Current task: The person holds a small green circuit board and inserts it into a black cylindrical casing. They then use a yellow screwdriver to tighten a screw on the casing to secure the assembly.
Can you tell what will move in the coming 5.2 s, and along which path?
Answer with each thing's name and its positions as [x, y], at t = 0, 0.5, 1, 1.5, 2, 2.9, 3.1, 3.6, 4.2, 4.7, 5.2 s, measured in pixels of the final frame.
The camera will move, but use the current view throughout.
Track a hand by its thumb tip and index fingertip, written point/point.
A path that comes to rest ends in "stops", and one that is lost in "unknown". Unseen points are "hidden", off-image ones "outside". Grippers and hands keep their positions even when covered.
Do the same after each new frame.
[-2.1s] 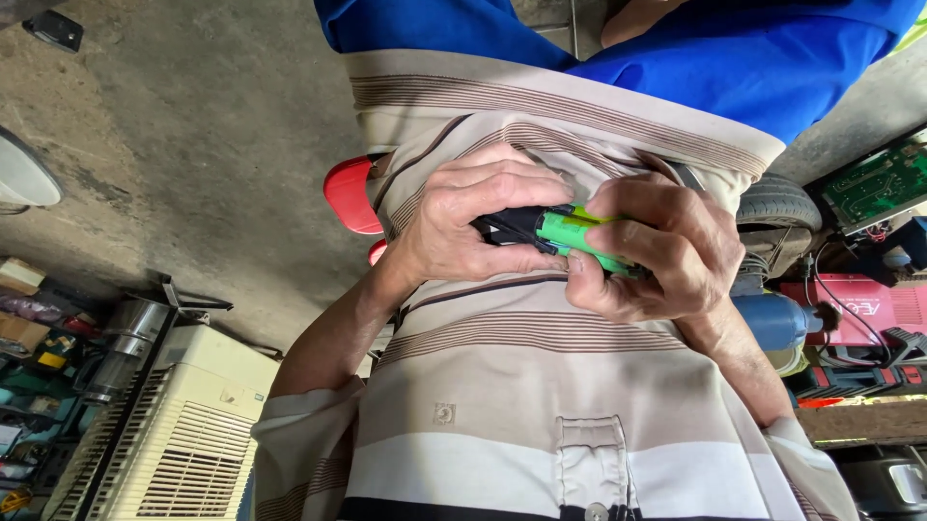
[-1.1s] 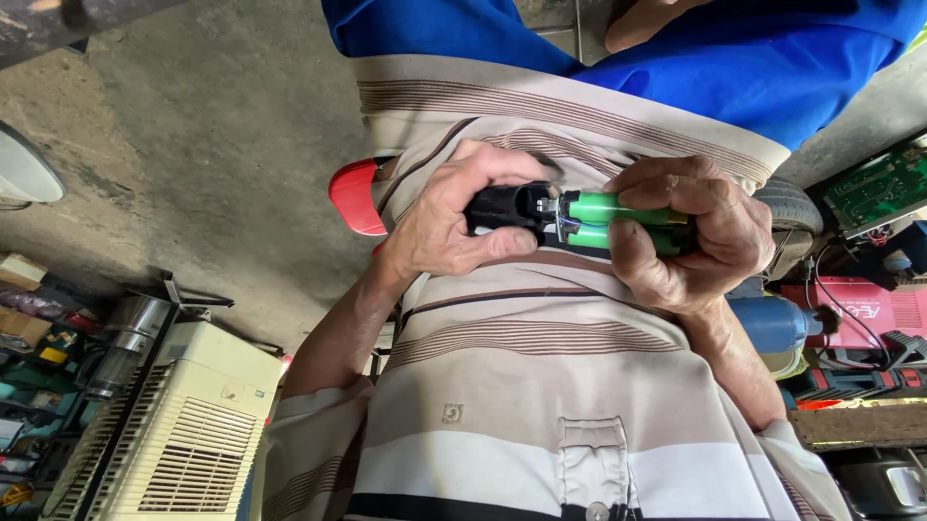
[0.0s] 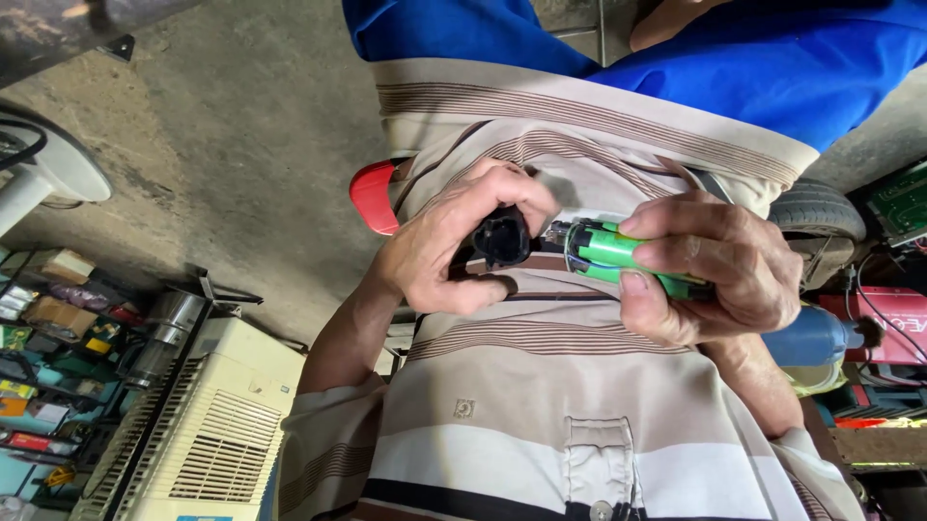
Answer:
green battery cell pack: [630, 258] [619, 226] [599, 208] [576, 240] [589, 230] [593, 221] [587, 225] [587, 187] [687, 167] [710, 239] [596, 226]
black cylindrical casing: [500, 239] [519, 231] [516, 223] [496, 232] [504, 220] [528, 237] [523, 245] [521, 229] [512, 212] [503, 228] [507, 220]
left hand: [501, 286]/[549, 213] [560, 237]/[608, 189] [558, 213]/[573, 180] [530, 229]/[540, 209] [549, 221]/[555, 204] [556, 210]/[576, 176] [550, 212]/[574, 176] [546, 189]/[565, 145] [542, 262]/[542, 164] [526, 233]/[546, 186] [515, 218]/[547, 158]
right hand: [632, 261]/[650, 251] [622, 223]/[635, 207] [573, 225]/[580, 182] [570, 272]/[553, 199] [556, 265]/[563, 187] [551, 256]/[580, 191] [542, 282]/[572, 186] [563, 222]/[614, 136] [681, 206]/[702, 148] [701, 271]/[745, 224] [595, 243]/[618, 229]

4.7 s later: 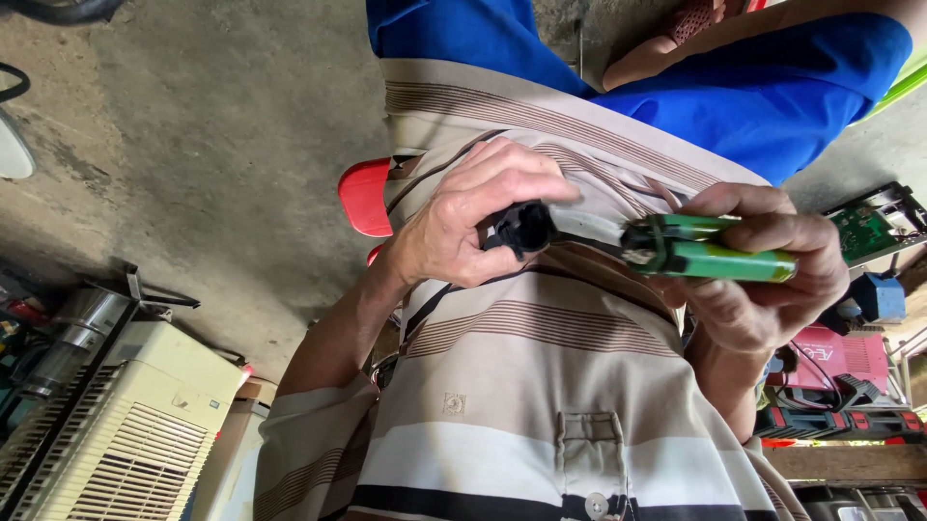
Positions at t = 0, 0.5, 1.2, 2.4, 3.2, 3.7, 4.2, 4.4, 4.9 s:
green battery cell pack: [707, 250] [608, 232] [608, 215] [584, 197] [576, 201] [574, 201] [576, 207] [580, 211] [582, 213]
black cylindrical casing: [519, 229] [523, 221] [535, 223] [514, 211] [511, 207] [514, 203] [516, 211] stops
left hand: [537, 236]/[567, 191] [526, 221]/[570, 165] [535, 229]/[572, 189] [538, 236]/[553, 186] [541, 229]/[549, 184] [540, 226]/[553, 181] [545, 224]/[550, 190] stops
right hand: [698, 278]/[738, 239] [605, 248]/[629, 236] [592, 228]/[603, 201] [589, 229]/[582, 169] [560, 226]/[581, 175] [553, 230]/[585, 174] [584, 227]/[582, 179] stops

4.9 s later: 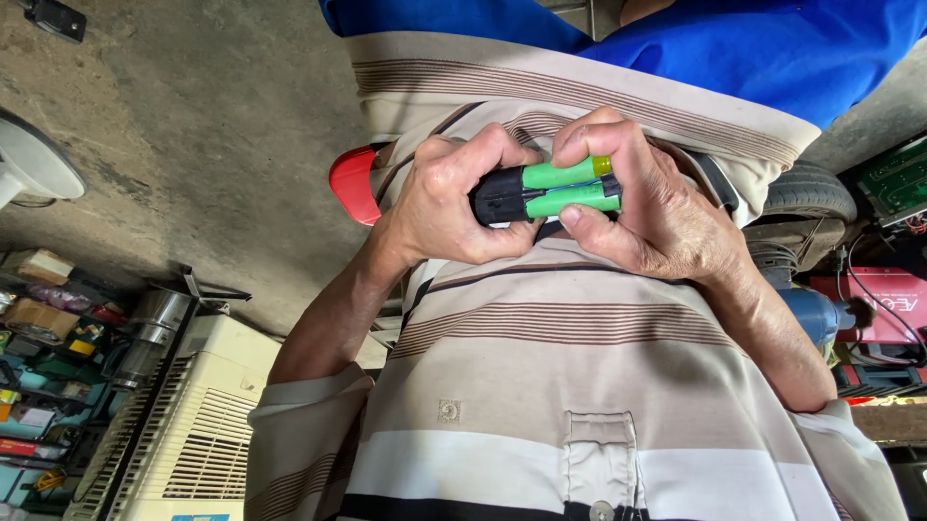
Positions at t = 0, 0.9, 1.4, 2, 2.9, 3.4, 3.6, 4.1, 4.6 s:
green battery cell pack: [568, 188] [567, 105] [596, 87] [601, 129] [572, 118] [586, 62] [578, 71] [610, 101] [621, 104]
black cylindrical casing: [498, 197] [514, 159] [556, 180] [567, 206] [556, 211] [596, 153] [598, 162] [637, 200] [641, 195]
left hand: [526, 207]/[530, 164] [560, 170]/[547, 55] [607, 197]/[565, 12] [608, 213]/[609, 40] [597, 176]/[573, 53] [587, 235]/outside [604, 220]/[551, 9] [624, 212]/[565, 48] [619, 203]/[587, 49]
right hand: [570, 212]/[570, 154] [584, 169]/[624, 18] [530, 210]/[655, 32] [526, 260]/[676, 109] [535, 253]/[629, 95] [607, 237]/[620, 2] [817, 221]/outside [821, 356]/outside [756, 305]/[662, 40]

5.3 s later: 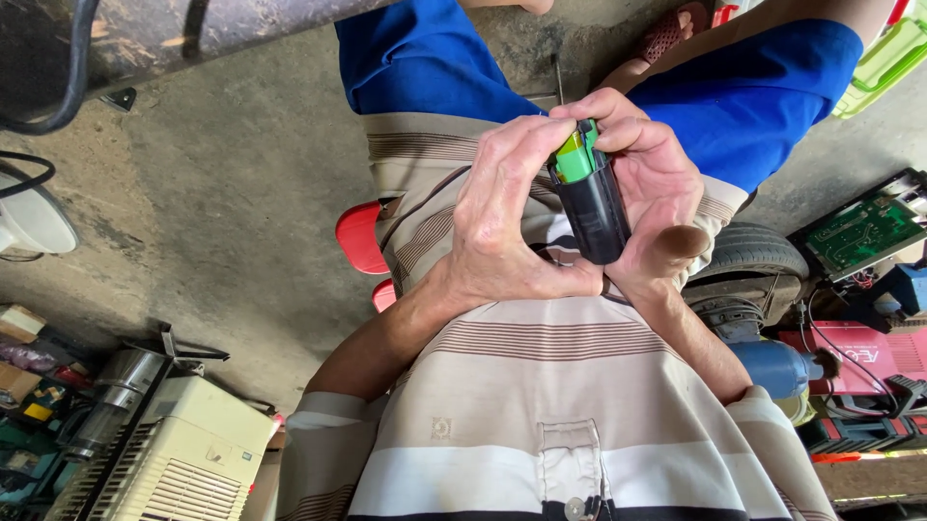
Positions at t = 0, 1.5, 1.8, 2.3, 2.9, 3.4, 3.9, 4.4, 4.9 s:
green battery cell pack: [575, 156] [581, 166] [577, 171] [566, 153] [522, 141] [544, 202] [634, 261] [750, 326] hidden
black cylindrical casing: [594, 214] [596, 222] [593, 223] [587, 204] [529, 181] [498, 159] [618, 190] [758, 184] hidden
left hand: [584, 239]/[561, 129] [599, 234]/[562, 142] [589, 233]/[563, 151] [588, 233]/[549, 134] [528, 235]/[531, 127] [446, 143]/[536, 139] [561, 133]/[613, 275] [687, 316]/[638, 110] unknown
right hand: [701, 246]/[597, 151] [732, 286]/[578, 123] [723, 282]/[574, 133] [741, 190]/[566, 116] [544, 210]/[547, 127] [508, 234]/[533, 146] [871, 246]/[605, 134] unknown

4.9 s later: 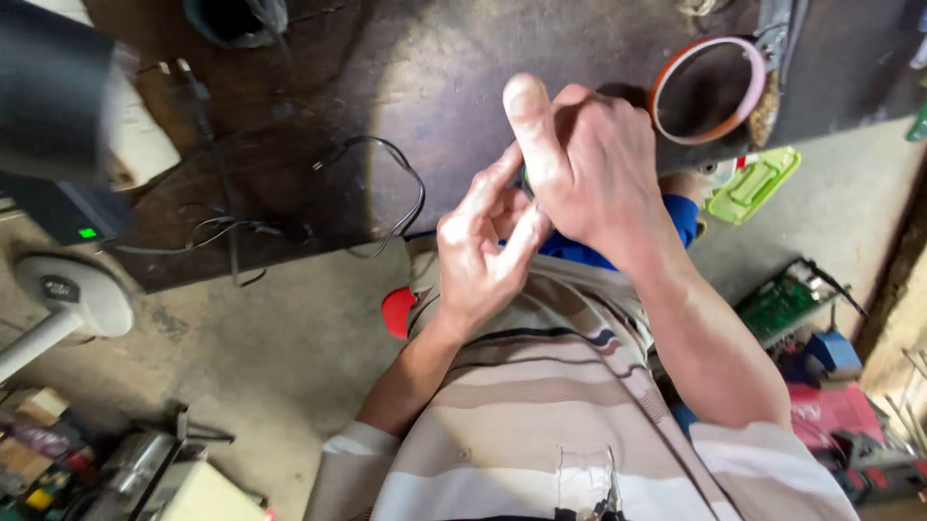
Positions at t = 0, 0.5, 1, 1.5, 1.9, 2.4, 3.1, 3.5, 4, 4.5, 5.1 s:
green battery cell pack: [544, 234] [535, 148] [532, 138] [534, 133] [549, 151] [531, 148] hidden hidden [558, 145] [543, 199] [537, 176]
black cylindrical casing: [534, 204] [525, 126] [518, 104] [526, 101] [537, 131] [530, 118] [535, 93] [533, 87] [549, 123] [536, 169] [530, 156]
left hand: [547, 212]/[516, 145] [554, 169]/[525, 118] [538, 183]/[523, 118] [541, 169]/[521, 115] [555, 169]/[529, 129] [536, 170]/[513, 126] [546, 131]/[533, 105] [537, 138]/[540, 104] [537, 180]/[522, 111] [554, 234]/[524, 139] [527, 202]/[514, 140]
right hand: [525, 87]/[534, 166] outside/[520, 120] outside/[521, 109] outside/[521, 106] [618, 9]/[540, 118] [600, 22]/[529, 110] [611, 7]/[536, 103] [603, 17]/[534, 105] [739, 16]/[531, 94] [662, 88]/[529, 141] [640, 68]/[523, 133]

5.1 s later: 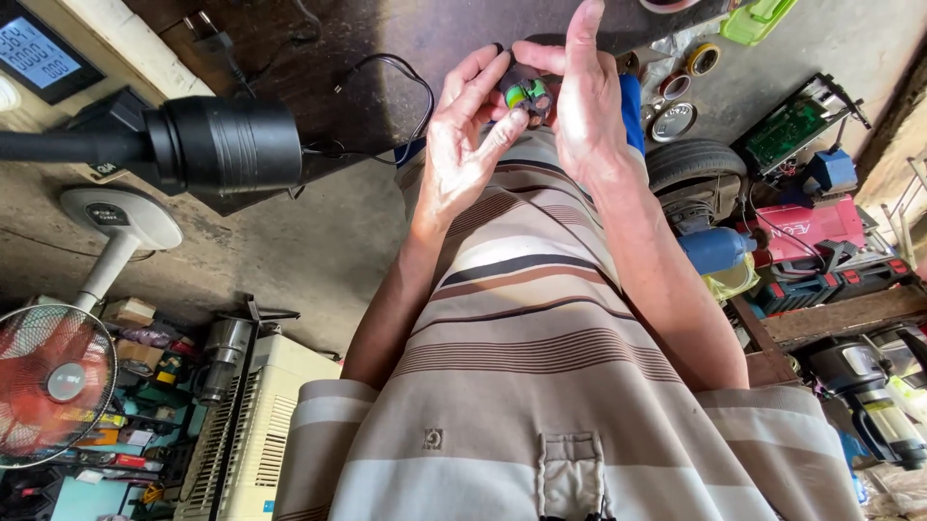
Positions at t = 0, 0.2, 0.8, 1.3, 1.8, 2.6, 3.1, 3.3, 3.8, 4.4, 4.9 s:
green battery cell pack: [526, 95] [525, 98] [536, 100] [512, 114] hidden hidden hidden hidden [550, 111] hidden hidden
black cylindrical casing: [519, 78] [520, 80] [511, 71] hidden hidden hidden hidden hidden [526, 109] [543, 161] [507, 166]
left hand: [520, 117]/[504, 58] [520, 121]/[502, 63] [538, 129]/[516, 56] [520, 95]/[524, 44] [557, 91]/[511, 8] [533, 82]/[512, 46] [538, 80]/[512, 24] [542, 88]/[517, 31] [527, 120]/[528, 85] [543, 177]/[528, 136] [514, 181]/[492, 140]
right hand: [599, 14]/[511, 49] outside/[510, 55] [561, 3]/[528, 35] outside/[542, 77] outside/[517, 43] outside/[516, 18] [518, 30]/[511, 6] [517, 14]/[512, 7] outside/[531, 73] [540, 85]/[521, 139] [509, 103]/[486, 144]

